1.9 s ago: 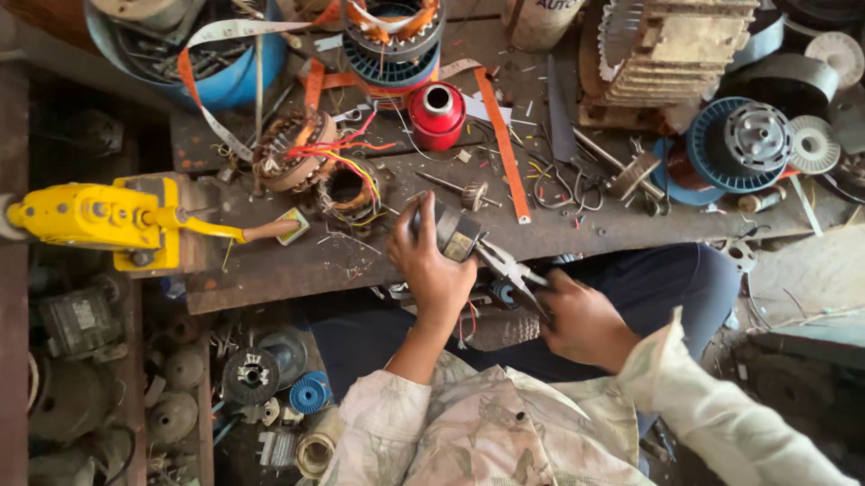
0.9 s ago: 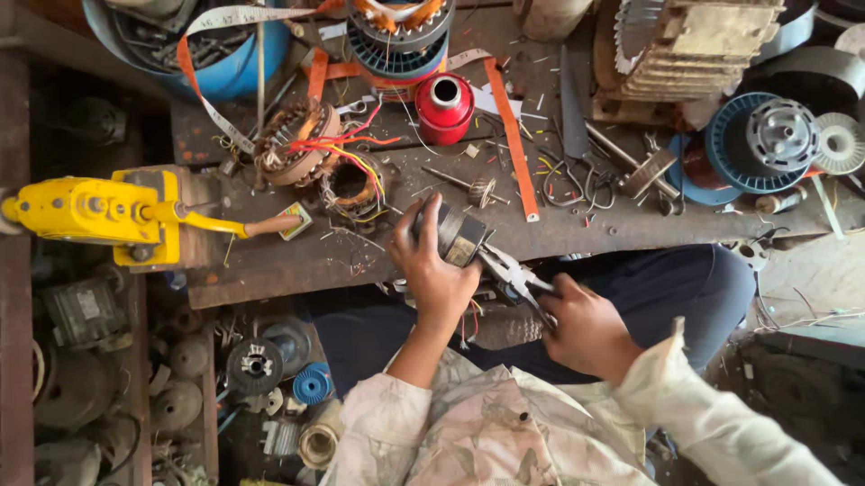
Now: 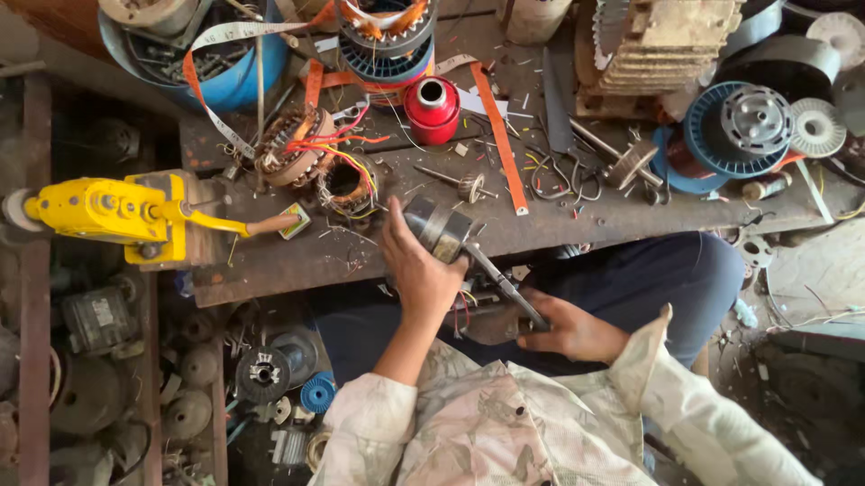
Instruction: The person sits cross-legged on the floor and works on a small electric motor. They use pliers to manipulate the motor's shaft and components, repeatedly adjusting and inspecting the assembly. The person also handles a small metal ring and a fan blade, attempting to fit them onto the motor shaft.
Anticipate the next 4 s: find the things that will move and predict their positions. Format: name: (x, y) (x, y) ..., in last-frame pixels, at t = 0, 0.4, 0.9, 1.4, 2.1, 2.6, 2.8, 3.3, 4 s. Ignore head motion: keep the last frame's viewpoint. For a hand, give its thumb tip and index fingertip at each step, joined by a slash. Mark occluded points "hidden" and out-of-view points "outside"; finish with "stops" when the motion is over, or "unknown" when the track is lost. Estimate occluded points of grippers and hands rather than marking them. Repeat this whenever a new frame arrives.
small black electric motor: (437, 227) (427, 252) (447, 264) (518, 290) (473, 269) (433, 243) (426, 233) stops
pliers: (507, 286) (532, 270) (492, 218) (489, 209) stops
left hand: (464, 253)/(392, 199) (400, 256)/(410, 235) (377, 258)/(437, 229) (434, 255)/(517, 261) (469, 304)/(437, 267) (453, 266)/(406, 204) (449, 251)/(396, 205) (451, 249)/(390, 209) (450, 249)/(390, 210)
right hand: (524, 346)/(513, 329) (545, 315)/(542, 292) (522, 260)/(515, 222) (594, 274)/(515, 226) (514, 240)/(481, 224) (436, 224)/(418, 206) (479, 234)/(477, 213) (473, 268)/(476, 275) (464, 276)/(482, 273)

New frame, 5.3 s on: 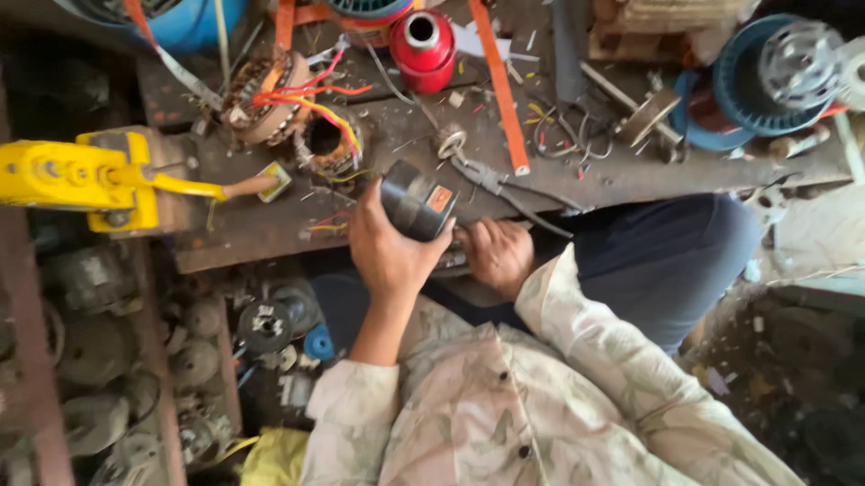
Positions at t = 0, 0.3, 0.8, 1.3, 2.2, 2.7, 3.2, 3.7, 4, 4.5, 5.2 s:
small black electric motor: (416, 203) (412, 201) (406, 198) (406, 200) (412, 201) (409, 203) (409, 204) (402, 203) (403, 206) (399, 214) (409, 214)
small metal ring: hidden hidden hidden hidden (523, 206) (517, 215) (490, 243) (462, 234) hidden hidden hidden
left hand: (446, 221)/(380, 179) (448, 220)/(379, 178) (463, 230)/(362, 178) (461, 228)/(371, 175) (459, 234)/(372, 170) (462, 230)/(376, 167) (466, 228)/(379, 176) (456, 225)/(375, 175) (451, 235)/(373, 173) (452, 249)/(353, 183) (448, 236)/(370, 192)
right hand: (457, 239)/(473, 241) (463, 243)/(465, 229) (543, 101)/(552, 94) (548, 53)/(567, 50) (527, 206)/(528, 203) (524, 213)/(523, 211) (493, 244)/(486, 244) (474, 243)/(471, 238) (456, 230)/(459, 228) (449, 232)/(463, 228) (460, 244)/(472, 234)

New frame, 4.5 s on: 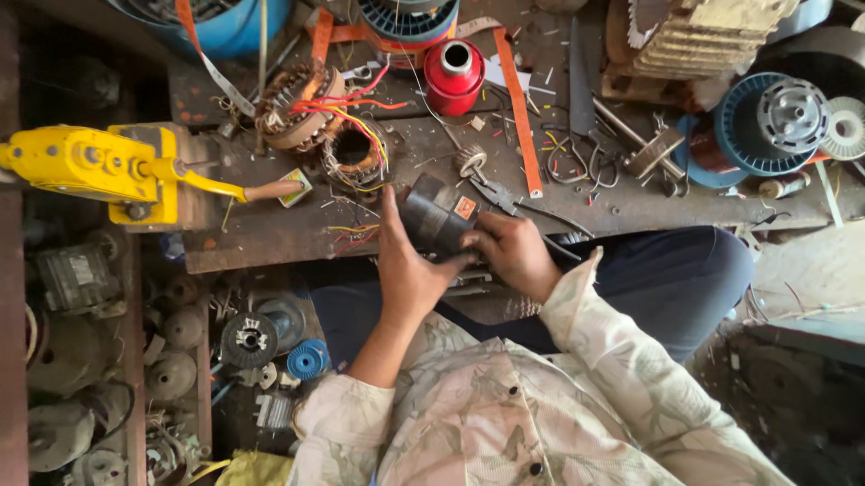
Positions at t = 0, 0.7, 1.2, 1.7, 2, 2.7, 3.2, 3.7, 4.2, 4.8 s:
small black electric motor: (438, 216) (446, 216) (458, 208) (459, 206) (460, 201) (468, 202) (483, 186) (477, 192) stops
large rotor with steel shaft: (653, 154) (653, 154) (653, 154) (653, 154) (646, 140) (573, 117) stops
long thin bolt: hidden hidden hidden hidden hidden (645, 120) (637, 128) (565, 166) (474, 214) (478, 222)
left hand: (473, 256)/(382, 189) (469, 243)/(398, 198) (475, 242)/(408, 195) (476, 244)/(411, 191) (476, 242)/(412, 189) (477, 245)/(414, 193) (492, 235)/(421, 189) (514, 268)/(506, 226) (468, 211)/(471, 200) (486, 216)/(473, 211)
right hand: (468, 241)/(480, 237) (481, 252)/(494, 242) (582, 220)/(594, 219) (602, 140)/(629, 119) (620, 170)/(647, 123) (537, 142)/(565, 97) (641, 155)/(649, 150) (629, 213)/(637, 204) (500, 243)/(501, 227) (514, 246)/(516, 240)

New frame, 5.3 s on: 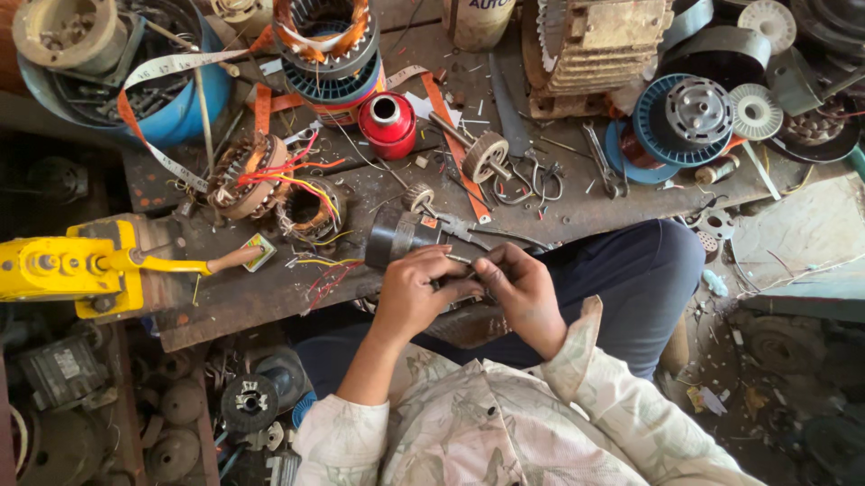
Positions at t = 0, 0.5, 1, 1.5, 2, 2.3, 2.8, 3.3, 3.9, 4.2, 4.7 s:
small black electric motor: (399, 239) (397, 246) (400, 244) (396, 248) (394, 249) (393, 250) (396, 253) (356, 263) (362, 234) (338, 248) (356, 254)
long thin bolt: (459, 259) (466, 249) (462, 242) (462, 245) (459, 249) (458, 247) (454, 261) hidden hidden hidden hidden
left hand: (477, 290)/(465, 273) (435, 277)/(372, 213) (436, 277)/(373, 215) (434, 279)/(374, 216) (435, 277)/(372, 214) (434, 279)/(374, 217) (436, 282)/(378, 219) (407, 306)/(363, 259) (383, 290)/(382, 255) (362, 279)/(365, 251) (346, 244)/(365, 235)
right hand: (482, 266)/(481, 273) (507, 238)/(501, 255) (499, 228)/(492, 240) (504, 235)/(497, 246) (496, 236)/(488, 249) (495, 241)/(489, 254) (477, 266)/(473, 264) (409, 265)/(399, 251) (388, 249)/(380, 245) (392, 257)/(394, 241) (440, 276)/(425, 270)

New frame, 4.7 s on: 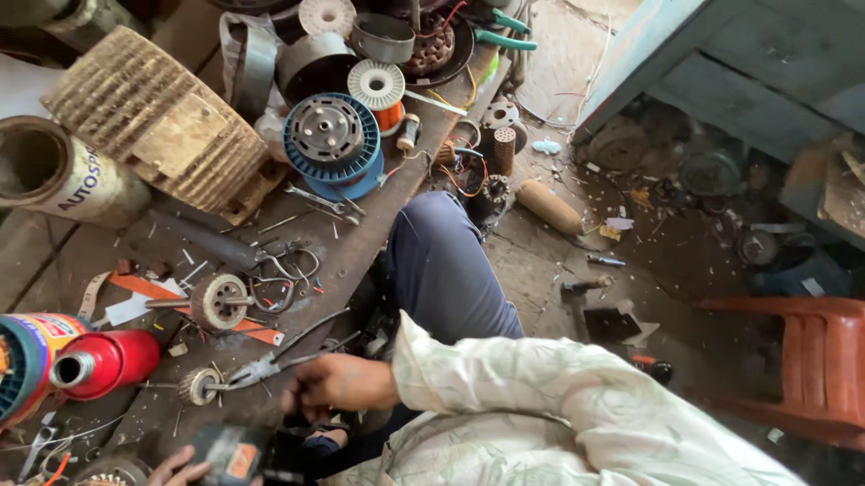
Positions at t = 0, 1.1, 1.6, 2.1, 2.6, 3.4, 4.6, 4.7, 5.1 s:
small black electric motor: (227, 456) (223, 462) outside outside (205, 484) (207, 483) (205, 482) outside (195, 481)
left hand: (223, 446)/(230, 422) outside/(178, 478) (228, 479)/(142, 485) (231, 476)/(145, 480) (235, 477)/(145, 481) (239, 476)/(150, 482) (236, 478)/outside (234, 476)/outside (231, 477)/(147, 482)
right hand: (305, 403)/(289, 412) (276, 422)/(271, 434) (252, 428)/(244, 422) (271, 421)/(265, 420) (260, 431)/(253, 425) (261, 442)/(253, 432) (270, 424)/(250, 417) (268, 420)/(254, 414) (266, 433)/(247, 427)

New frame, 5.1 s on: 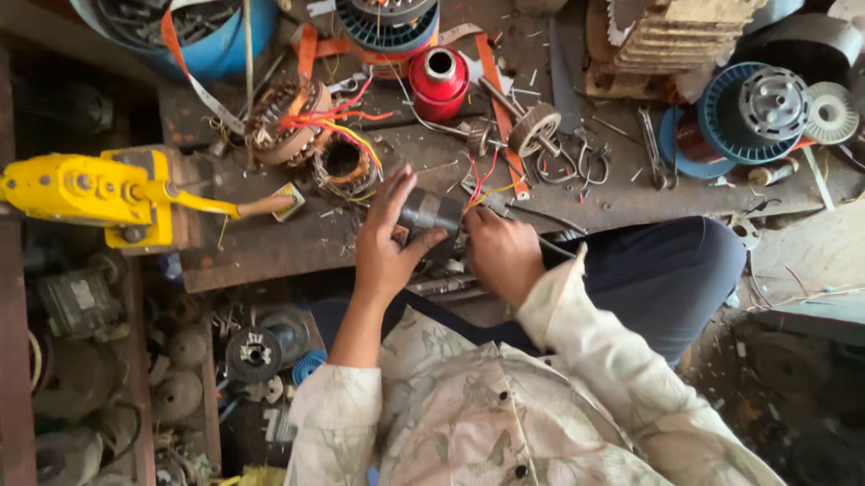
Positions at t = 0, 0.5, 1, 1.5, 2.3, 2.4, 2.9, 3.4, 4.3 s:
pliers: (507, 209) (505, 215) (585, 281) (515, 261) (518, 259) (519, 268) (530, 264) (523, 261) (521, 267)
left hand: (446, 241)/(412, 181) (465, 247)/(399, 202) (473, 236)/(394, 196) (463, 235)/(401, 198) (468, 242)/(405, 202) (470, 239)/(405, 199) (474, 239)/(408, 196) (468, 236)/(406, 196) (467, 243)/(401, 198)
right hand: (477, 243)/(473, 226) (535, 252)/(545, 227) (571, 341)/(562, 329) (535, 298)/(532, 265) (561, 301)/(541, 259) (533, 322)/(521, 315) (555, 336)/(544, 332) (547, 306)/(534, 282) (558, 323)/(539, 320)

